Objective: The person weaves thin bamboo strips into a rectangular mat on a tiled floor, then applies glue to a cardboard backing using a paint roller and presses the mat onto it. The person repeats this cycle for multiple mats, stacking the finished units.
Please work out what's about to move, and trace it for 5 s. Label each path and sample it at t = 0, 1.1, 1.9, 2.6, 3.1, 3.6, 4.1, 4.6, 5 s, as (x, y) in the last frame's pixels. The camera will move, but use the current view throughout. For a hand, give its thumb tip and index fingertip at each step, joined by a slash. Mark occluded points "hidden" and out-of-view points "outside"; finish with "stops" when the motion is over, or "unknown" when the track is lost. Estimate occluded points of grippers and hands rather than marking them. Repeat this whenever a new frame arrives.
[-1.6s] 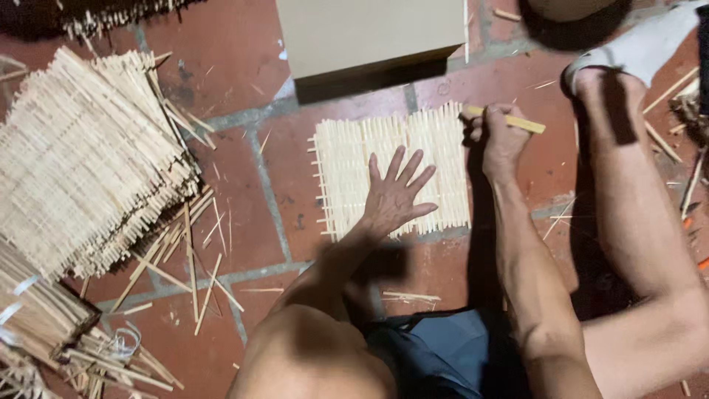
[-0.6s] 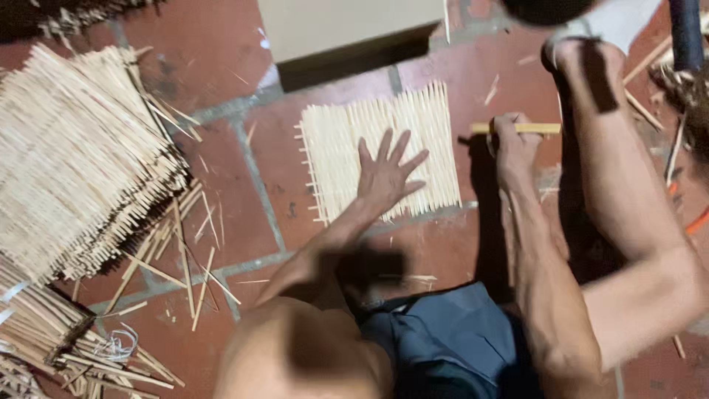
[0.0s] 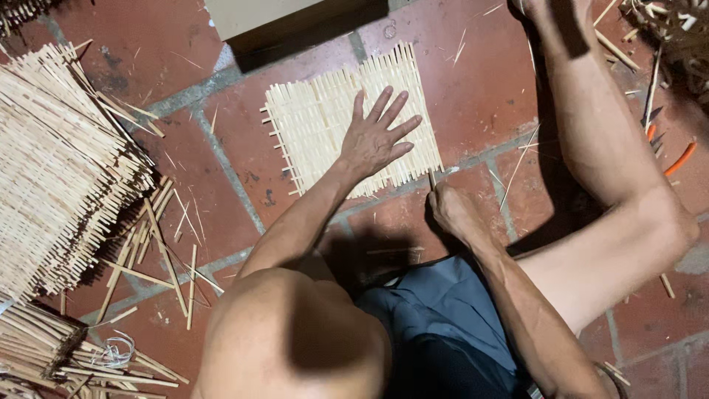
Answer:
flat bamboo stick tool: (433, 184) (407, 188) (432, 183) (428, 182) (391, 189) (392, 194) (390, 194) (367, 196) (359, 202)
left hand: (412, 148)/(419, 119) (397, 145)/(402, 114) (406, 159)/(408, 121) (405, 151)/(410, 122) (375, 145)/(377, 114) (380, 147)/(381, 113) (373, 143)/(375, 108) (363, 149)/(362, 112) (363, 148)/(361, 109)
right hand: (430, 194)/(439, 197) (408, 196)/(414, 198) (433, 193)/(436, 195) (426, 187)/(432, 189) (389, 197)/(396, 201) (391, 198)/(395, 197) (387, 204)/(393, 210) (364, 203)/(373, 207) (357, 210)/(367, 211)

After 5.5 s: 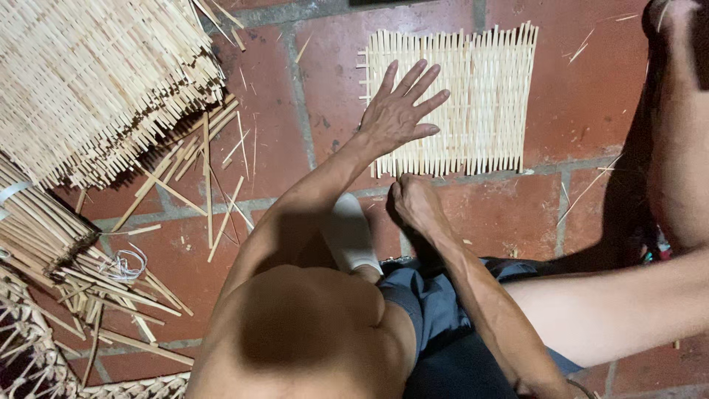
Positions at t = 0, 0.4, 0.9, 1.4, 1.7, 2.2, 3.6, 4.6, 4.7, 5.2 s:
flat bamboo stick tool: (399, 180) (424, 183) (433, 185) (444, 183) (451, 181) (456, 175) (527, 194) stops
left hand: (437, 133)/(449, 91) (434, 134)/(447, 92) (433, 139)/(447, 100) (430, 139)/(443, 100) (445, 143)/(456, 103) (434, 141)/(438, 92) (386, 155)/(359, 99) (363, 172)/(336, 131) (364, 172)/(336, 131) (371, 166)/(342, 126)
right hand: (395, 183)/(402, 191) (420, 189)/(423, 196) (427, 189)/(430, 196) (437, 190)/(440, 195) (442, 184)/(446, 191) (448, 180)/(453, 188) (541, 93)/(547, 83) outside outside outside

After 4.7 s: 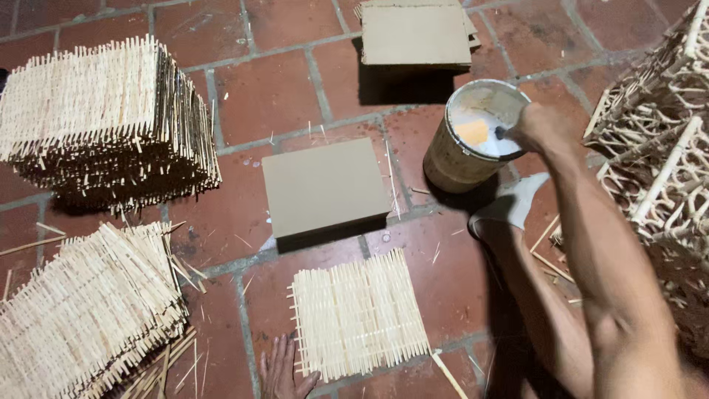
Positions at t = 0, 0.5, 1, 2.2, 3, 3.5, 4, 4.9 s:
paint roller with black handle: (487, 133) (507, 132) (509, 129) (364, 161) (307, 146) (363, 189) (359, 214) (279, 181)
left hand: (316, 371)/(289, 335) (317, 365)/(289, 333) (333, 332)/(312, 291) (371, 321)/(361, 282) (369, 320)/(360, 281) (370, 320)/(360, 282) (371, 319)/(361, 281) (367, 317)/(357, 278)
right hand: (502, 137)/(527, 130) (535, 162)/(544, 158) (527, 164)/(522, 169) (410, 155)/(409, 141) (356, 134)/(352, 123) (394, 217)/(400, 205) (377, 239)/(385, 236) (301, 213)/(316, 214)

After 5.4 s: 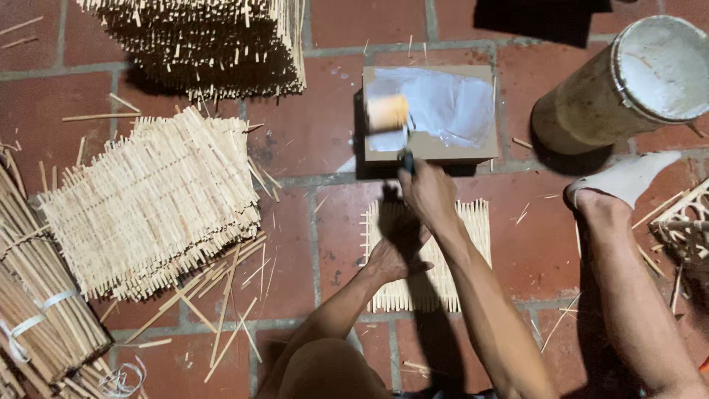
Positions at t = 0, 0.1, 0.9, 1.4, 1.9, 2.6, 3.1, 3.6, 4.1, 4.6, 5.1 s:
paint roller with black handle: (397, 131) (410, 152) (442, 102) (492, 69) (402, 104) (396, 178) (400, 140) (504, 88) (460, 59) (509, 55) (535, 192)
left hand: (430, 265)/(430, 225) (431, 263)/(431, 229) (429, 267)/(425, 231) (432, 269)/(427, 233) (432, 267)/(425, 234) (430, 264)/(419, 241) (435, 266)/(429, 231) (433, 267)/(428, 232) (432, 273)/(427, 237) stops
right hand: (405, 173)/(414, 169) (427, 187)/(433, 176) (486, 111)/(484, 100) (533, 67)/(531, 52) (424, 136)/(434, 142) (412, 218)/(420, 215) (455, 147)/(455, 139) (554, 90)/(563, 74) (509, 54)/(510, 38) (523, 95)/(530, 109) (541, 240)/(543, 235)

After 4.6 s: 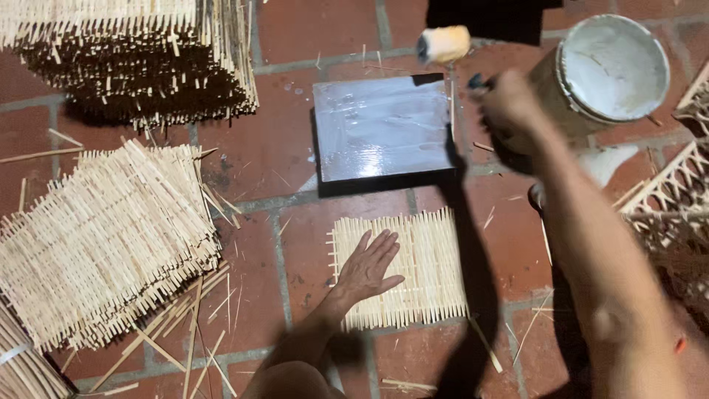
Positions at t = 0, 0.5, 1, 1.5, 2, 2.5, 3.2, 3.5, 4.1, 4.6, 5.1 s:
paint roller with black handle: (454, 60) (494, 195) (623, 91) (628, 196) (628, 196) (628, 196) (628, 196) (628, 196) hidden hidden hidden
cardboard backing sheet: (384, 126) (384, 126) (384, 126) (384, 126) (382, 127) (403, 177) (381, 255) (383, 254) (389, 251) stops
left hand: (403, 279)/(396, 242) (400, 278)/(394, 241) (393, 266)/(388, 233) (318, 196)/(314, 197) (313, 108)/(320, 138) (267, 168)/(292, 174) (318, 275)/(316, 260) (321, 275)/(322, 262) (324, 271)/(331, 258) (323, 273)/(333, 257) (326, 267)/(330, 254)
right hand: (476, 96)/(485, 110) (506, 240)/(509, 234) (621, 152)/(624, 145) (570, 167)/(568, 155) (447, 112)/(453, 129) (506, 186)/(490, 171) (444, 265)/(440, 243) (445, 269)/(442, 244) (450, 261)/(446, 238) (454, 258)/(449, 235) (459, 252)/(452, 236)

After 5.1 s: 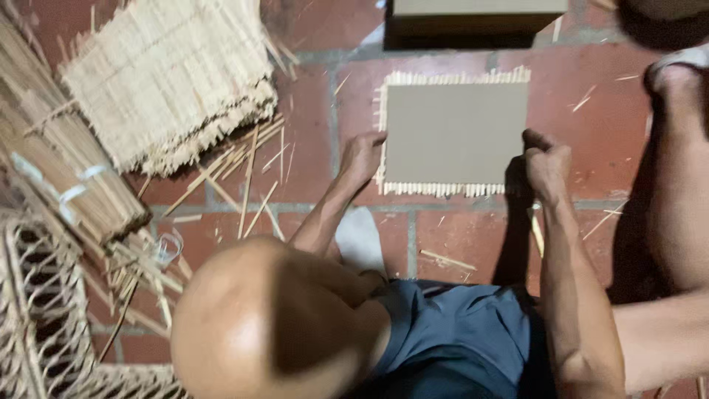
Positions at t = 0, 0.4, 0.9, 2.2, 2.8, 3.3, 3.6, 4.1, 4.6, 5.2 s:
woven bamboo mat: (453, 133) (453, 133) (456, 123) (431, 126) (433, 101) outside outside outside outside outside
left hand: (380, 145)/(386, 134) (412, 167)/(413, 154) (407, 168)/(400, 144) (324, 113)/(359, 111) (342, 120)/(344, 102) outside outside outside outside outside
right hand: (532, 151)/(527, 133) (526, 134)/(528, 135) (516, 121)/(518, 121) (521, 158)/(533, 137) (519, 122)/(531, 101) outside outside outside outside outside

